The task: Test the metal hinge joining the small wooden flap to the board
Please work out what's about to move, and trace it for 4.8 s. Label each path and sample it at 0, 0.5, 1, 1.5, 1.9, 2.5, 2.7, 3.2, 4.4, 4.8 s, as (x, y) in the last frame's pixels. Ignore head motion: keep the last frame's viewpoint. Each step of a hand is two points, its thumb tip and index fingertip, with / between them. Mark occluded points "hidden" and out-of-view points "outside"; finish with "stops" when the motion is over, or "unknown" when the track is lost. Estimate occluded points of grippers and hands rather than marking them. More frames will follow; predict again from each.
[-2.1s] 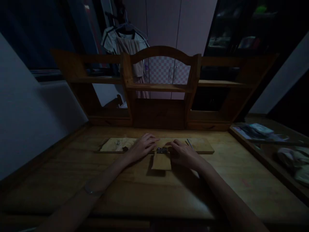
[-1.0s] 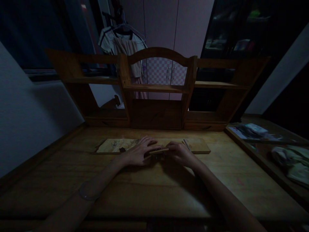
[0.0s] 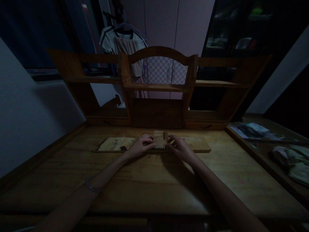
small hinged wooden flap: (160, 139) (161, 139) (162, 152) (161, 160) (160, 145) (160, 139) (160, 139) (161, 143) (161, 154) (162, 154)
left hand: (156, 145)/(155, 146) (156, 145)/(154, 147) (154, 152)/(154, 150) (153, 153)/(162, 145) (155, 149)/(156, 149) (156, 144)/(154, 147) (156, 145)/(154, 147) (156, 150)/(156, 145) (152, 151)/(156, 151) (154, 152)/(156, 152)
right hand: (167, 145)/(166, 140) (168, 146)/(166, 134) (171, 153)/(164, 135) (170, 152)/(163, 144) (168, 150)/(167, 151) (168, 147)/(166, 144) (168, 147)/(166, 142) (168, 150)/(168, 146) (172, 154)/(165, 152) (172, 154)/(165, 152)

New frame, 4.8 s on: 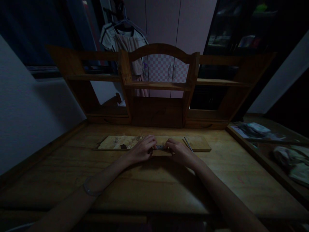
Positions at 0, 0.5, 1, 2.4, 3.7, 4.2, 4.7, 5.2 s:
small hinged wooden flap: (162, 153) (159, 150) (159, 143) (159, 139) (159, 139) (161, 156) (159, 160) (159, 159)
left hand: (154, 151)/(156, 150) (156, 152)/(156, 151) (155, 148)/(154, 147) (156, 139)/(152, 142) (156, 142)/(152, 146) (153, 153)/(153, 151) (153, 150)/(154, 147) (153, 150)/(157, 145)
right hand: (172, 153)/(165, 151) (168, 152)/(165, 151) (166, 147)/(167, 148) (167, 143)/(168, 145) (168, 143)/(168, 145) (171, 152)/(169, 148) (171, 153)/(165, 146) (170, 153)/(165, 148)

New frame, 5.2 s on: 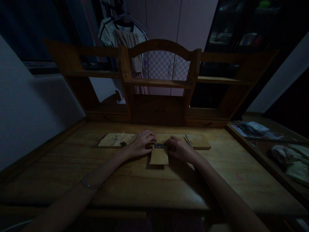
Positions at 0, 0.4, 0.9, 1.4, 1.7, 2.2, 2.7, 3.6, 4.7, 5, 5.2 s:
small hinged wooden flap: (159, 157) (160, 154) (160, 153) (161, 152) (161, 153) (161, 153) (161, 152) (161, 139) stops
left hand: (153, 148)/(156, 143) (153, 147)/(156, 144) (153, 147)/(155, 145) (154, 147)/(155, 145) (154, 147)/(155, 145) (153, 147)/(157, 142) (154, 147)/(157, 146) (156, 142)/(153, 143) stops
right hand: (170, 151)/(165, 146) (170, 150)/(165, 147) (170, 150)/(165, 146) (170, 149)/(166, 147) (169, 149)/(166, 147) (168, 148)/(164, 148) (168, 148)/(165, 148) (168, 143)/(169, 144) (168, 145)/(170, 147) (167, 148)/(170, 147) (167, 148)/(170, 147)

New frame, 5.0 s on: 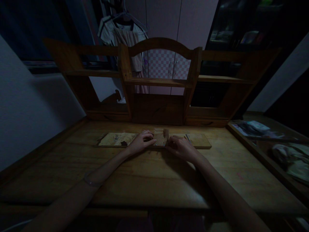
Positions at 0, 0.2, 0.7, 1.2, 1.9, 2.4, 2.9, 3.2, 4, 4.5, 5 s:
small hinged wooden flap: (161, 137) (161, 137) (161, 137) (161, 138) (162, 138) (162, 138) (162, 139) (162, 140) (162, 154) (161, 154) (161, 150)
left hand: (157, 141)/(154, 142) (157, 141)/(154, 142) (156, 141)/(153, 143) (157, 142)/(154, 142) (157, 142)/(154, 143) (157, 142)/(154, 143) (157, 142)/(153, 144) (157, 143)/(153, 144) (156, 150)/(156, 143) (154, 148)/(159, 143) (153, 147)/(157, 145)
right hand: (168, 147)/(170, 147) (168, 147)/(170, 146) (168, 147)/(170, 145) (168, 146)/(169, 141) (168, 146)/(169, 142) (168, 147)/(169, 141) (169, 147)/(169, 141) (169, 148)/(170, 143) (170, 150)/(168, 146) (169, 150)/(165, 143) (170, 148)/(162, 145)

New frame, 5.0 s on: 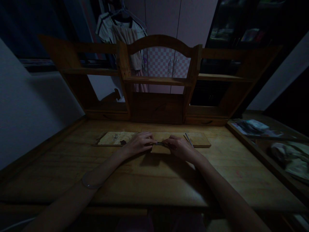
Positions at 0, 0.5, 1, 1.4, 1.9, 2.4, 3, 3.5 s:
small hinged wooden flap: (161, 149) (161, 141) (161, 135) (161, 134) (160, 137) (159, 155) (165, 156) (216, 153)
long wooden board: (155, 137) (155, 137) (155, 137) (155, 137) (155, 137) (155, 137) (152, 147) (227, 138)
screwdriver with yellow and black handle: (188, 139) (188, 139) (188, 139) (188, 139) (188, 139) (188, 139) (221, 159) (291, 193)
left hand: (153, 146)/(157, 144) (154, 144)/(152, 145) (157, 140)/(153, 142) (157, 138)/(154, 140) (156, 142)/(154, 135) (152, 146)/(155, 132) (157, 146)/(158, 128) (207, 142)/(205, 124)
right hand: (169, 147)/(162, 144) (167, 145)/(166, 146) (166, 142)/(167, 144) (166, 139)/(168, 141) (167, 145)/(168, 141) (179, 136)/(175, 132) (221, 172)/(224, 158) (299, 216)/(295, 197)

